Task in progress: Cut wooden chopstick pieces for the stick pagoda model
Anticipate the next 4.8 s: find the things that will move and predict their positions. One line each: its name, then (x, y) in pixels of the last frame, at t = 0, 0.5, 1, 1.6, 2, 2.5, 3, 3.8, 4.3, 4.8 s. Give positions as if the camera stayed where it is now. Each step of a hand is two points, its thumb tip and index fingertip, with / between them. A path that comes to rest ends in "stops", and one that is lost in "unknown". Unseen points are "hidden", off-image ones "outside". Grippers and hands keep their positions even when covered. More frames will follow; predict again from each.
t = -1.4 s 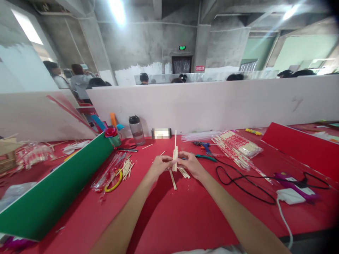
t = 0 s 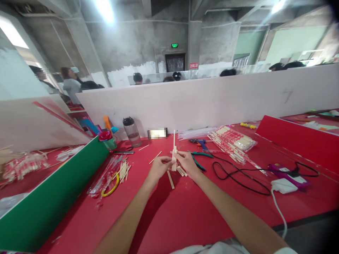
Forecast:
short chopstick piece: (173, 160) (173, 160) (172, 160) (173, 159) (172, 159) (171, 158) (161, 164) hidden hidden hidden
left hand: (176, 161)/(176, 162) (177, 161)/(176, 161) (176, 161)/(176, 161) (176, 161)/(176, 161) (176, 160)/(176, 161) (175, 160)/(175, 160) (162, 165)/(161, 163) (172, 158)/(171, 155) stops
right hand: (173, 154)/(174, 160) (174, 153)/(175, 160) (173, 156)/(170, 155) (173, 156)/(171, 154) (172, 157)/(172, 156) (173, 156)/(171, 154) stops

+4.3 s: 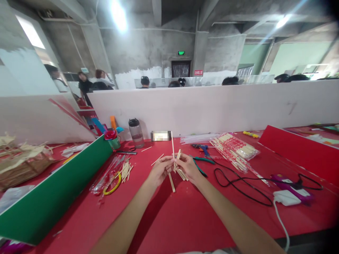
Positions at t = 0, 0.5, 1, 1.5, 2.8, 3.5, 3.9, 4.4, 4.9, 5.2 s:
long wooden chopstick: (173, 152) (173, 152) (174, 152) (164, 150) (169, 151) (169, 152) (168, 152) (167, 149) (167, 150) (168, 152)
flat strip of joined chopstick pieces: (178, 159) (178, 160) (178, 159) (180, 186) stops
left hand: (174, 162)/(173, 159) (174, 161)/(175, 160) (174, 158)/(176, 158) (165, 155)/(164, 154) (169, 158)/(169, 157) stops
right hand: (174, 160)/(173, 156) (175, 161)/(173, 156) (176, 159)/(174, 155) (173, 181)/(171, 172) unknown

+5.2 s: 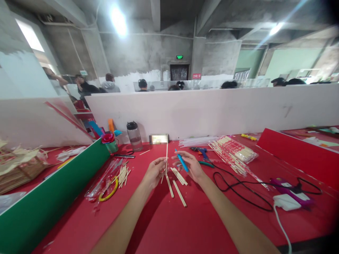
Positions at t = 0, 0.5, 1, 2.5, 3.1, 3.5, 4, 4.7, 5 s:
long wooden chopstick: (167, 155) (169, 155) (169, 155) (170, 156) (163, 165) (160, 168) (165, 167) stops
left hand: (168, 161)/(167, 159) (169, 161)/(169, 161) (170, 162)/(169, 161) (170, 163)/(169, 161) (166, 164)/(164, 160) (161, 168)/(160, 163) (164, 173)/(164, 169) (172, 167)/(173, 167) (168, 163)/(168, 162)
right hand: (182, 157)/(177, 153) (176, 160)/(175, 158) (175, 162)/(174, 162) (176, 162)/(174, 162) (182, 167)/(177, 163) (182, 167)/(177, 163) (179, 165)/(176, 161) (173, 167)/(173, 161) (180, 155)/(176, 159)

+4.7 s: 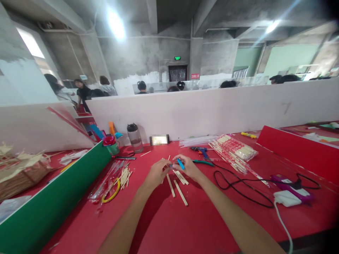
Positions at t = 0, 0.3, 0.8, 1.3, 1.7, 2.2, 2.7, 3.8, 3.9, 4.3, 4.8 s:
long wooden chopstick: (166, 166) (166, 166) (166, 166) (166, 166) (166, 166) (167, 167) (169, 161) (178, 150) (179, 151) (179, 153) (181, 150)
short chopstick piece: (165, 172) (164, 175) (164, 175) (164, 175) (164, 172) (164, 169) (164, 166) (176, 159) (176, 160) (176, 162) (177, 158)
blue pen: (181, 164) (184, 157) (181, 157) (179, 158) (180, 156) (183, 165) hidden hidden (186, 171) stops
left hand: (172, 167)/(174, 167) (169, 163)/(169, 163) (169, 165)/(170, 164) (169, 165)/(169, 163) (166, 171)/(167, 169) (162, 176)/(162, 177) (163, 171)/(162, 171) (174, 168)/(176, 161) (175, 172)/(178, 160) (173, 172)/(178, 161) (175, 167)/(177, 162)
right hand: (174, 167)/(174, 161) (180, 155)/(176, 159) (179, 157)/(177, 159) (176, 158)/(175, 161) (176, 156)/(176, 162) (181, 167)/(182, 162) (178, 164)/(176, 163) (176, 161)/(176, 161) (176, 159)/(177, 160) (176, 160)/(177, 161) (178, 158)/(183, 152)

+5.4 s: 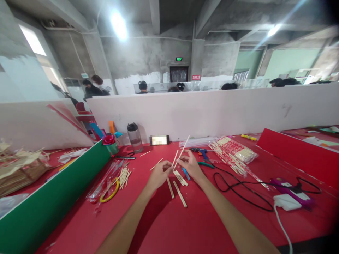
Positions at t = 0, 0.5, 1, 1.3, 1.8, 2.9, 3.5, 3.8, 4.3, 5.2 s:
left hand: (175, 167)/(174, 170) (176, 169)/(177, 171) (176, 170)/(176, 172) (177, 170)/(176, 173) (170, 170)/(169, 174) (177, 167)/(175, 169) (176, 169)/(178, 162) (174, 170)/(178, 165) (176, 171)/(178, 163) (176, 171)/(179, 168)
right hand: (178, 160)/(182, 153) (177, 161)/(179, 157) (177, 160)/(180, 156) (179, 157)/(180, 156) (190, 150)/(191, 151) (179, 162)/(179, 162) stops

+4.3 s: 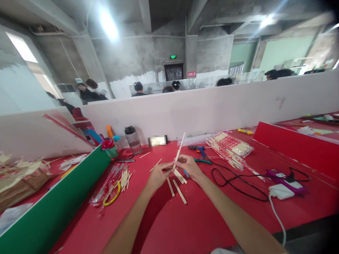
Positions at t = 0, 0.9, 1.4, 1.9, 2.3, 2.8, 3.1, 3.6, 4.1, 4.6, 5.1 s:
long wooden chopstick: (179, 151) (180, 151) (176, 153) (164, 150) (164, 149) (177, 154) (176, 154) (178, 154) (176, 155) (176, 155) (181, 152)
flat strip of joined chopstick pieces: (180, 192) (180, 192) (180, 192) (180, 193) (177, 175) (174, 164) (175, 163) (176, 164) (176, 164) (176, 164) (179, 160)
short chopstick piece: (176, 160) (176, 160) (174, 163) (163, 159) (163, 158) (173, 164) (173, 164) (174, 163) (174, 164) (174, 165) (178, 160)
left hand: (175, 171)/(176, 163) (174, 171)/(178, 168) (175, 172)/(174, 177) (166, 166)/(165, 169) (166, 166)/(166, 169) (174, 173)/(174, 177) (175, 173)/(175, 177) (176, 172)/(173, 172) (177, 173)/(174, 173) (177, 174)/(175, 174) (174, 173)/(177, 165)
right hand: (175, 163)/(176, 163) (175, 162)/(175, 161) (173, 166)/(172, 166) (176, 187)/(183, 191) (177, 175)/(179, 177) (174, 165)/(176, 162) (175, 163)/(175, 161) (175, 163)/(175, 162) (174, 165)/(174, 163) (174, 165)/(174, 164) (177, 160)/(178, 158)

